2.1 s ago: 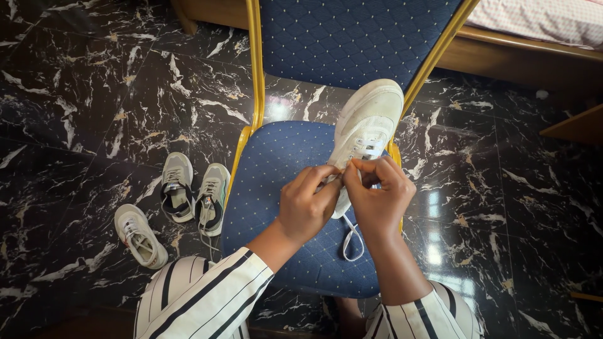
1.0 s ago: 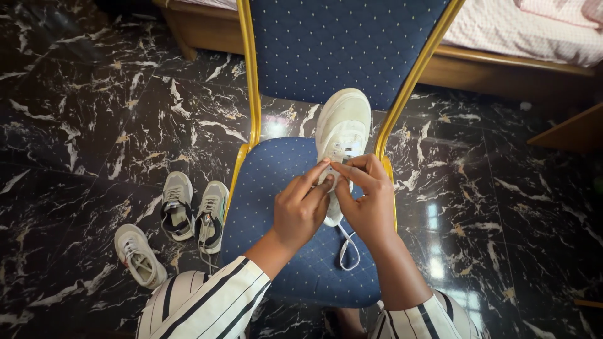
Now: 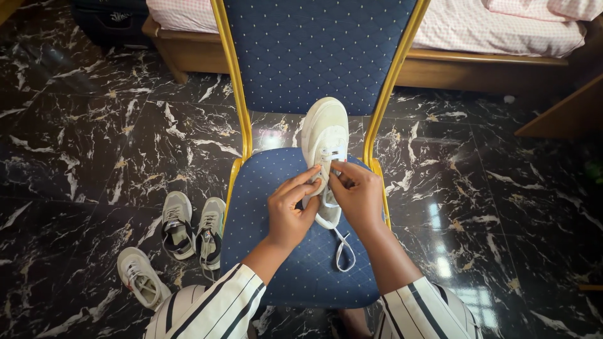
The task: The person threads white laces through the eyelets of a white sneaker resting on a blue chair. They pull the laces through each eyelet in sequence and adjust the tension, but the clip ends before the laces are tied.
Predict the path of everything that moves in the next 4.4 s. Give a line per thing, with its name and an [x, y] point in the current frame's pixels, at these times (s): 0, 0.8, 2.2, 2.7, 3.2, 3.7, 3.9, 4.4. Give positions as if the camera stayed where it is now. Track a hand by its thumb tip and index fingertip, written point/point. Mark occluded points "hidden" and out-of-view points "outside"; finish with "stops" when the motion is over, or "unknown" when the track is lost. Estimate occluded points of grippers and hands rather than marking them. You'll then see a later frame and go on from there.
left hand: [316, 193]/[318, 186] [315, 199]/[315, 191] [310, 188]/[307, 181] [310, 185]/[306, 181] [311, 184]/[308, 179] [311, 187]/[309, 178] [309, 187]/[305, 179] [305, 184]/[300, 179]
right hand: [330, 176]/[332, 164] [327, 180]/[329, 173] [328, 205]/[329, 199] [330, 199]/[330, 197] [325, 191]/[327, 178] [318, 187]/[323, 188] [313, 199]/[319, 200] [321, 211]/[328, 216]

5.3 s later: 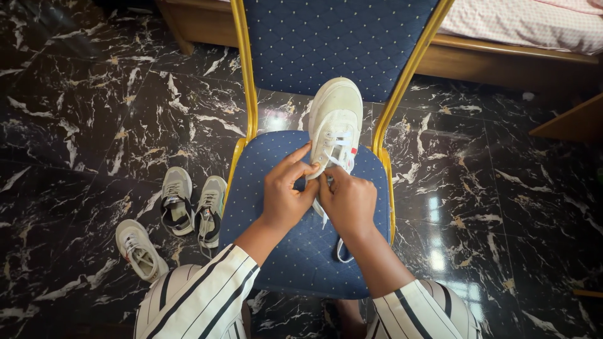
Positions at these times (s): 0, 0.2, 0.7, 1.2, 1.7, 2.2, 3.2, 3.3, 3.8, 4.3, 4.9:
white sneaker with red tab: [334, 141] [332, 142] [328, 141] [329, 142] [329, 141] [335, 142] [348, 149] [346, 148] stops
white shoelace: [333, 162] [330, 160] [321, 170] [322, 176] [320, 176] [325, 194] [336, 194] [334, 194] [332, 194] [334, 194] [334, 188]
left hand: [317, 177]/[315, 167] [314, 177]/[313, 166] [311, 176]/[308, 168] [312, 176]/[309, 169] [313, 176]/[310, 167] [315, 180]/[316, 171] [325, 189]/[327, 180] [323, 187]/[325, 178] [321, 186]/[320, 179] stops
right hand: [320, 175]/[326, 176] [322, 183]/[328, 184] [317, 199]/[325, 201] [321, 205]/[331, 207] [317, 199]/[325, 199] [339, 165]/[343, 154] [342, 163]/[343, 162] [339, 167]/[339, 165] [341, 170]/[344, 164] [342, 167]/[343, 165] [347, 170]/[347, 158]

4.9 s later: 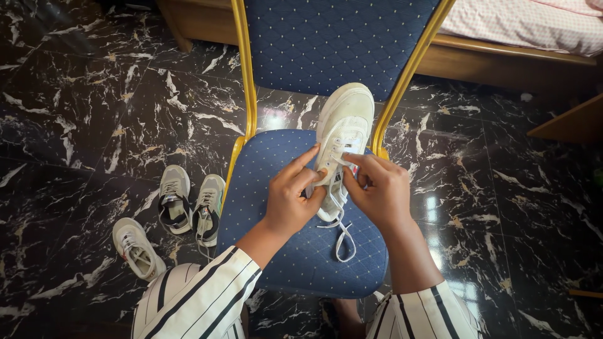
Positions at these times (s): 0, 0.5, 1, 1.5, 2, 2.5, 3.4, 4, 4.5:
white sneaker with red tab: [342, 145] [342, 146] [340, 145] [333, 144] [331, 146] [325, 147] [326, 146] [323, 145] [329, 146]
white shoelace: [334, 186] [341, 177] [339, 190] [339, 190] [340, 171] [334, 156] [336, 159] [336, 159] [334, 181]
left hand: [321, 183]/[318, 179] [322, 184]/[321, 176] [321, 181]/[319, 174] [326, 172]/[322, 163] [328, 160]/[332, 152] [320, 151]/[318, 146] [330, 178]/[286, 133] [314, 180]/[305, 143] [318, 183]/[310, 144]
right hand: [348, 169]/[347, 157] [344, 167]/[352, 163] [334, 180]/[361, 164] [349, 177]/[359, 174] [347, 178]/[357, 176] [344, 179]/[351, 174] [344, 179]/[352, 173] [334, 175]/[350, 164] [347, 166]/[347, 155]

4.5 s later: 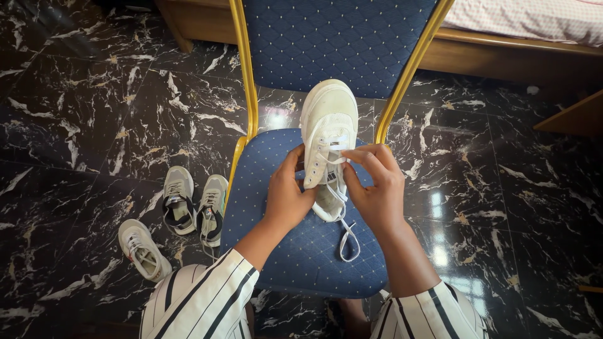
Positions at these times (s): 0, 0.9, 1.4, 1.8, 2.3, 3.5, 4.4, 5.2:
white shoelace: [334, 181] [334, 180] [335, 180] [335, 187] [331, 168] [336, 180] [339, 185] [340, 179]
right hand: [347, 165]/[347, 154] [350, 162]/[350, 154] [355, 168]/[345, 159] [331, 175]/[336, 163] [324, 171]/[335, 162] [341, 177]/[330, 163] [339, 168]/[342, 163] [352, 160]/[360, 167]

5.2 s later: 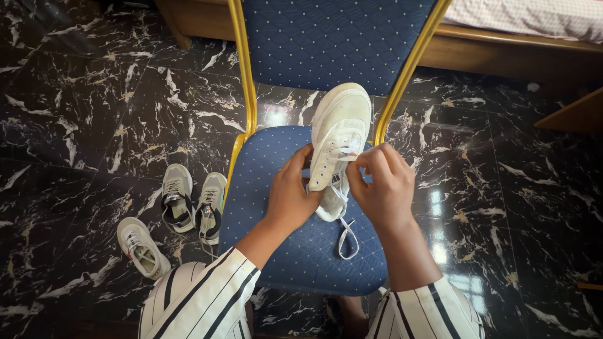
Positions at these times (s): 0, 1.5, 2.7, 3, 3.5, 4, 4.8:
white shoelace: [340, 177] [339, 168] [333, 176] [330, 165] [330, 165] [329, 175] [323, 188]
right hand: [352, 158]/[360, 165] [330, 163]/[334, 160] [338, 191]/[344, 193] [325, 188]/[330, 171] [325, 185]/[332, 188] [332, 202]/[338, 204] [328, 180]/[354, 164]

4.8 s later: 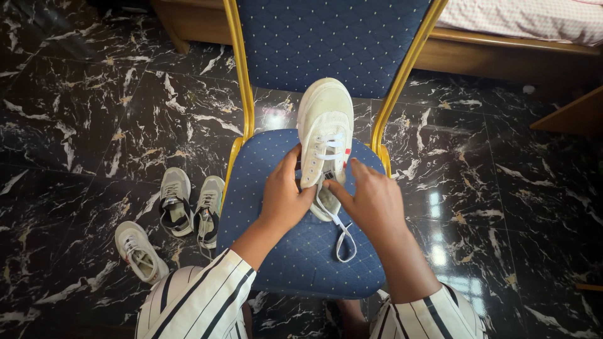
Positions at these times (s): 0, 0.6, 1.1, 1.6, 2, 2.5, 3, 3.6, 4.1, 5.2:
white shoelace: [322, 193] [322, 193] [322, 193] [322, 193] [322, 193] [322, 193] [322, 193] [319, 188] [319, 187] [317, 179]
left hand: [316, 177]/[303, 142] [316, 178]/[298, 135] [313, 170]/[302, 137] [303, 169]/[301, 141] [304, 168]/[302, 140] [302, 171]/[300, 139] [305, 168]/[300, 140] [305, 174]/[301, 140] [302, 174]/[299, 140] [301, 165]/[301, 138]
right hand: [325, 182]/[350, 165] [340, 171]/[341, 167] [338, 171]/[343, 176] [338, 172]/[344, 169] [334, 172]/[346, 170] [323, 182]/[331, 178] [328, 185]/[333, 162] [330, 180]/[329, 150] [341, 184]/[338, 149] [327, 146]/[329, 135]

